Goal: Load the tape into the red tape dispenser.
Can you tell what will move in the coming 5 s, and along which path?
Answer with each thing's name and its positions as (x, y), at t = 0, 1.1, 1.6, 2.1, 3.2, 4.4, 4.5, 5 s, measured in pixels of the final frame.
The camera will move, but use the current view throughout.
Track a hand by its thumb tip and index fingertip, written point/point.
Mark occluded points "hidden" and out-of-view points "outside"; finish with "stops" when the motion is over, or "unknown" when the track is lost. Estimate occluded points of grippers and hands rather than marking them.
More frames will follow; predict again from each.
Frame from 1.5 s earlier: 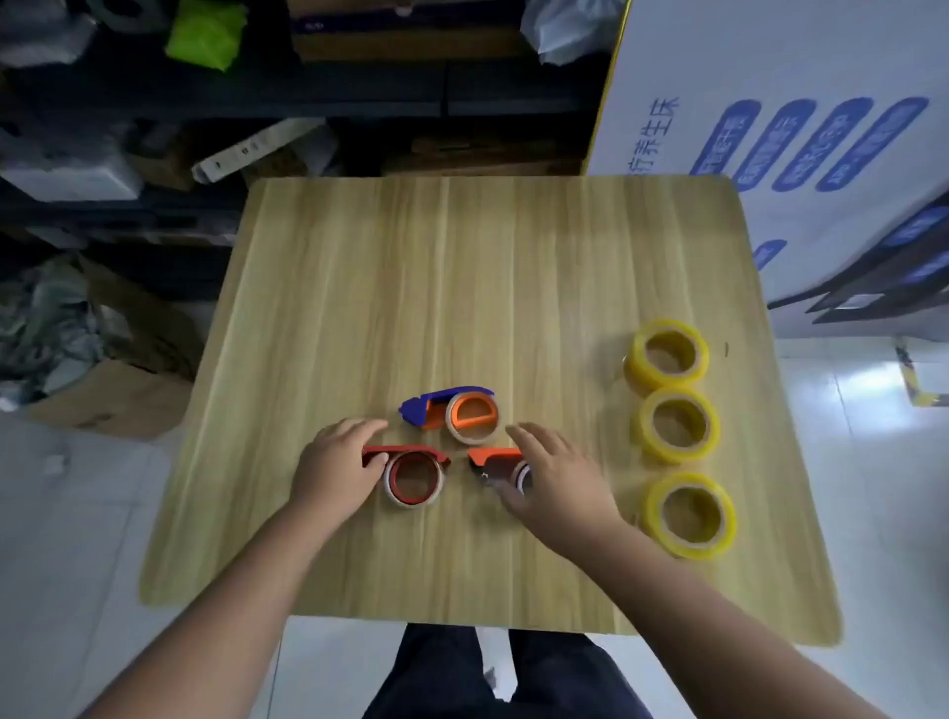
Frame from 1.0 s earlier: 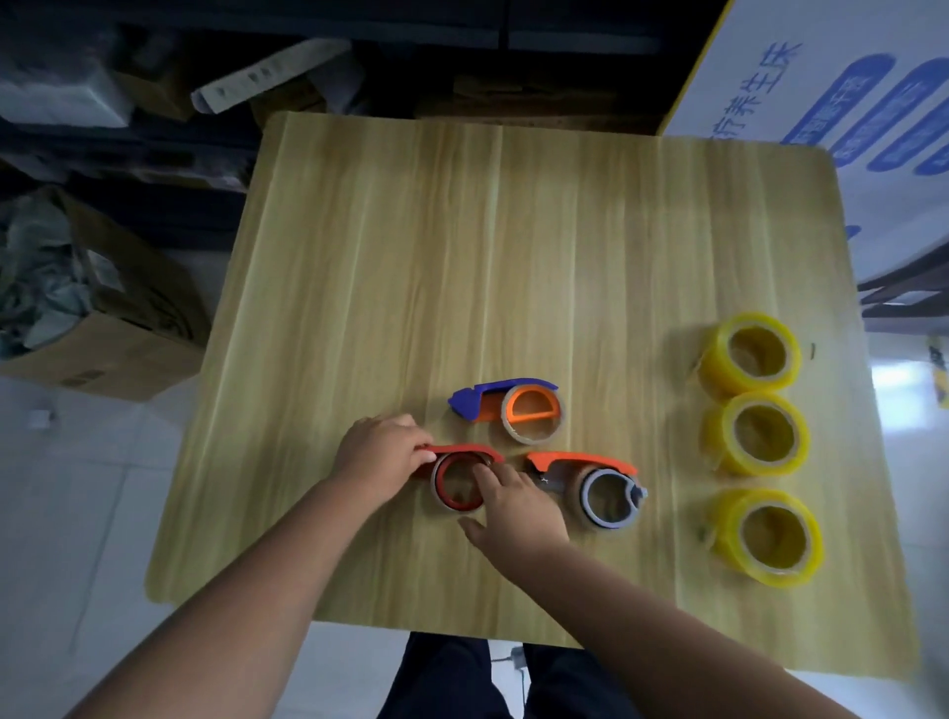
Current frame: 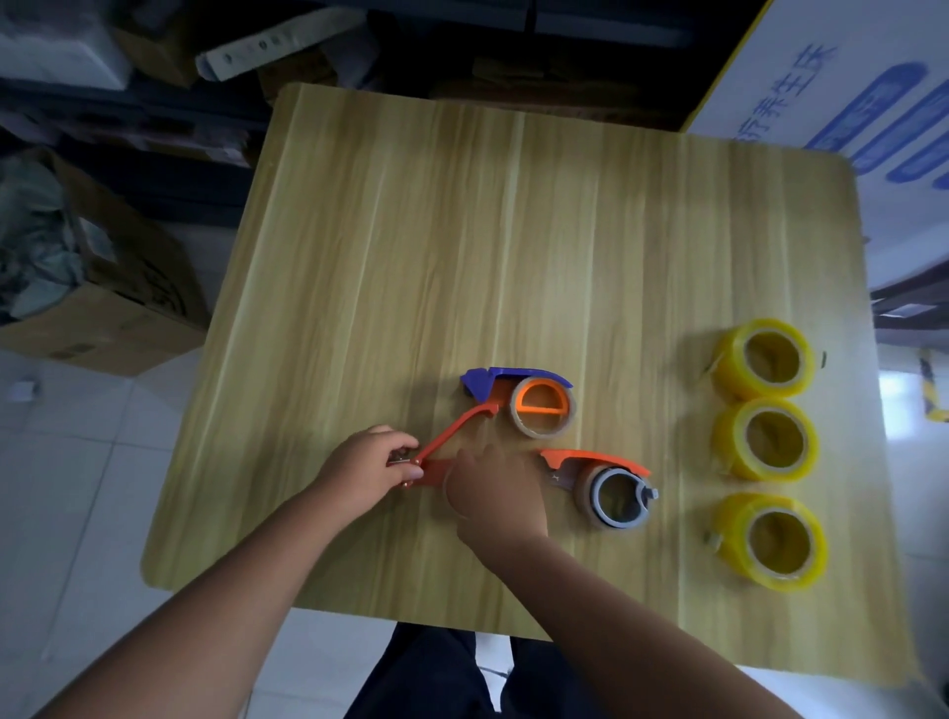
empty tape core with blue-green lining: (477, 489) (643, 394) stops
yellow tape roll: (765, 440) (765, 440) (759, 440) (759, 440) (513, 481) (482, 484) stops
left hand: (420, 468)/(418, 443) (409, 472)/(411, 449) (399, 459)/(395, 448) (410, 475)/(410, 467) (361, 497)/(372, 452) (427, 518)/(420, 509) (427, 514)/(420, 508) (431, 515)/(424, 491)
right hand: (459, 521)/(466, 447) (639, 406)/(675, 354) (758, 497)/(756, 414) (750, 487)/(751, 406) (482, 542)/(496, 521) (462, 535)/(486, 512) (464, 536)/(487, 513) (459, 533)/(479, 504)

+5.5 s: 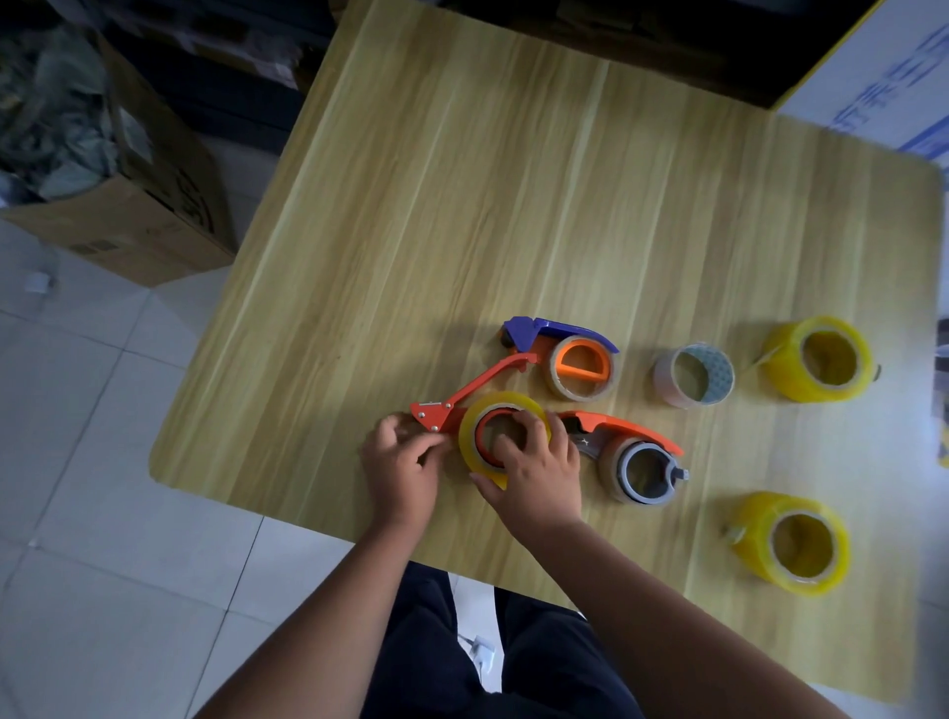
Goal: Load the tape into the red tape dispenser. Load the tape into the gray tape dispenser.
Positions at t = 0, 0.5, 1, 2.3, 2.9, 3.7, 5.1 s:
red tape dispenser: (467, 406) (453, 408) (444, 406) (440, 402) (445, 408) (463, 408) (393, 372)
yellow tape roll: (503, 436) (492, 435) (479, 432) (475, 428) (482, 426) (473, 425) (420, 400)
left hand: (439, 449)/(440, 439) (418, 438)/(409, 446) (406, 437)/(406, 432) (394, 424)/(389, 429) (394, 424)/(387, 429) (466, 455)/(472, 359) (604, 456)/(616, 418)
right hand: (475, 479)/(499, 455) (477, 477)/(496, 450) (448, 462)/(469, 433) (432, 460)/(463, 410) (466, 466)/(472, 363) (451, 460)/(485, 367) (614, 471)/(688, 424)

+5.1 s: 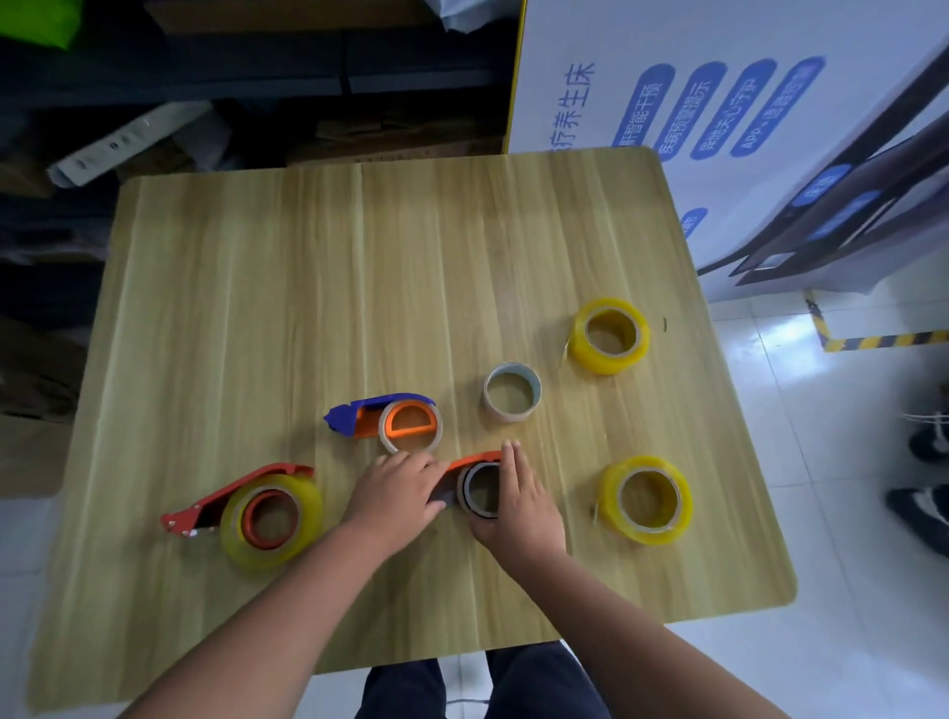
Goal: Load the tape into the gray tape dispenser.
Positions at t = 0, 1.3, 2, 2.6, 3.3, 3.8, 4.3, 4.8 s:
empty tape core with red lining: (483, 491) (495, 478) (501, 485) (502, 481) (565, 430) (562, 440) stops
yellow tape roll: (608, 335) (608, 335) (608, 335) (608, 335) (608, 335) (607, 336) (618, 363) (526, 469)
left hand: (445, 500)/(447, 461) (425, 526)/(441, 488) (445, 504)/(441, 490) (440, 509)/(436, 496) (455, 513)/(447, 491) (453, 513)/(453, 476) (432, 521)/(421, 460) (425, 510)/(417, 467)
right hand: (462, 508)/(510, 440) (468, 503)/(517, 455) (479, 514)/(517, 471) (478, 510)/(518, 471) (546, 445)/(574, 394) (623, 373)/(619, 335) (609, 415)/(619, 403) (525, 524)/(530, 505)

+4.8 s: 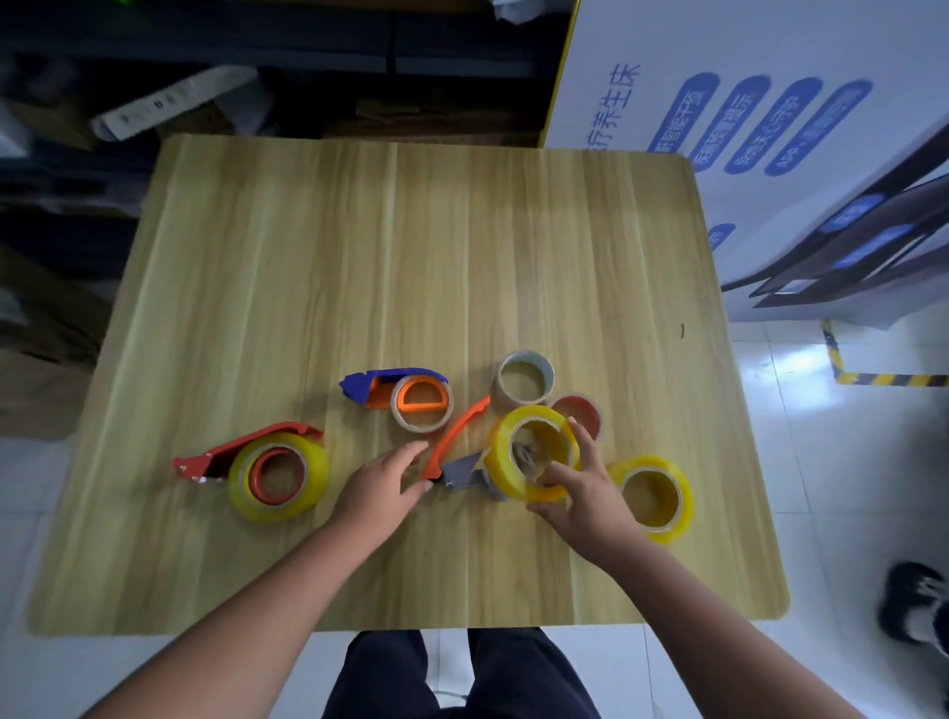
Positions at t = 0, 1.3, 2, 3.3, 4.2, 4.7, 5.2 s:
gray tape dispenser with orange handle: (463, 463) (445, 464) (432, 457) (448, 458) (433, 474) (365, 485) (310, 488)
yellow tape roll: (532, 454) (480, 478) (483, 478) (487, 471) (460, 490) (391, 500) (334, 504)
left hand: (429, 483)/(425, 441) (399, 477)/(404, 465) (399, 475)/(403, 463) (400, 478)/(406, 467) (379, 477)/(399, 455) (321, 495)/(323, 467) (258, 500)/(263, 470)
right hand: (527, 507)/(533, 488) (464, 525)/(491, 479) (426, 469)/(430, 469) (415, 476)/(405, 479) (466, 534)/(458, 434) (398, 547)/(386, 448) (343, 555)/(332, 452)

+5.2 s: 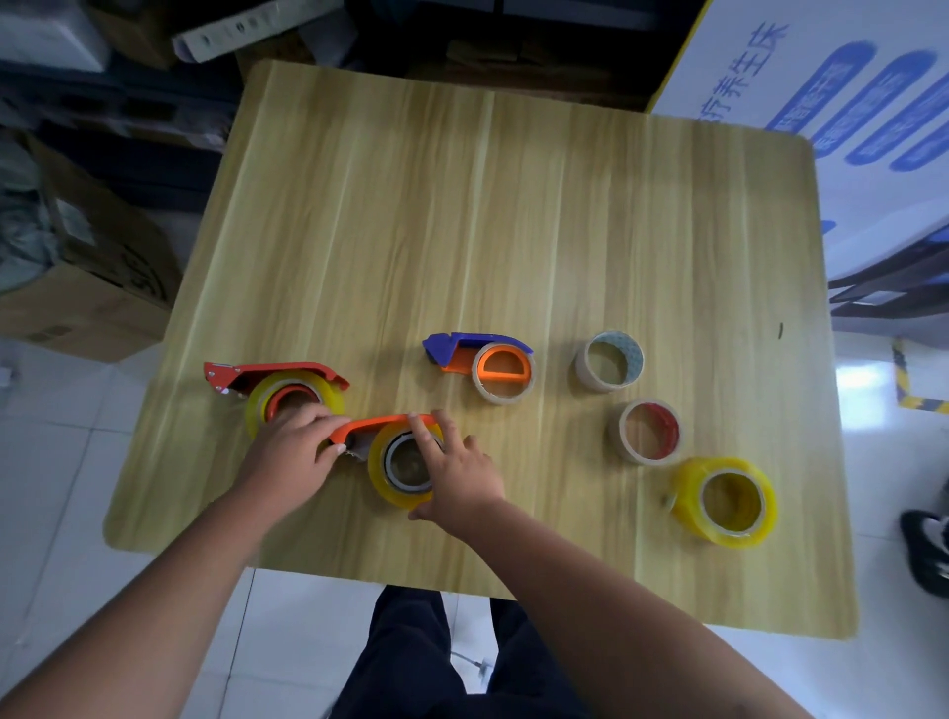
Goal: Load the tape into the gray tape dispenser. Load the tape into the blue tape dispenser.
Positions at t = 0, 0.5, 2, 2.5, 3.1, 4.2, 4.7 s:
blue and orange tape dispenser: (476, 356) (476, 356) (530, 418) (534, 420) (536, 423) (523, 420) (531, 419)
empty tape core with blue-green lining: (503, 372) (503, 372) (564, 440) (677, 372) (718, 357) stops
yellow tape roll: (725, 501) (725, 501) (725, 501) (725, 501) (725, 501) (578, 430) (578, 435)
left hand: (336, 448)/(341, 420) (366, 437)/(365, 404) (523, 422)/(515, 392) (514, 429)/(514, 411) (505, 427)/(502, 400) (491, 423)/(495, 402) (498, 423)/(502, 407)
right hand: (414, 514)/(414, 410) (463, 492)/(471, 409) (550, 474)/(577, 402) (659, 398)/(700, 337) (712, 377)/(755, 336) (543, 469)/(569, 381) (542, 472)/(567, 390)

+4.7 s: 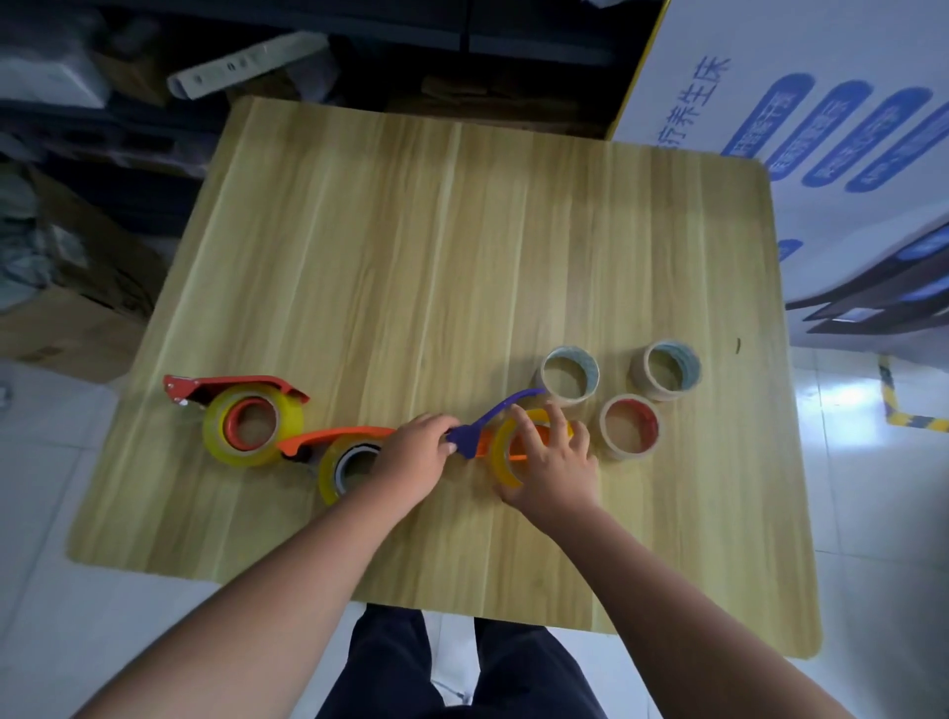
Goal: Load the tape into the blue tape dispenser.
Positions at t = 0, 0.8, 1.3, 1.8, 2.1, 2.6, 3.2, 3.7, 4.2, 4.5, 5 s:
blue and orange tape dispenser: (486, 433) (491, 436) (494, 437) (502, 437) (505, 436) (506, 435) (505, 431) stops
yellow tape roll: (529, 448) (525, 451) (527, 455) (533, 460) (533, 462) (535, 462) (543, 461) stops
left hand: (452, 437)/(458, 421) (476, 468)/(483, 481) (477, 461)/(479, 472) (462, 456)/(461, 457) (463, 449)/(461, 445) (471, 453)/(466, 437) (466, 451)/(468, 441) (461, 450)/(462, 450) (471, 451)/(469, 452) stops
right hand: (495, 485)/(519, 403) (492, 489)/(514, 410) (498, 498)/(519, 415) (528, 510)/(513, 422) (528, 511)/(515, 420) (529, 512)/(514, 423) (490, 465)/(494, 460) (490, 457)/(497, 461) (493, 456)/(500, 456) (495, 452)/(501, 457) (494, 449)/(500, 460)

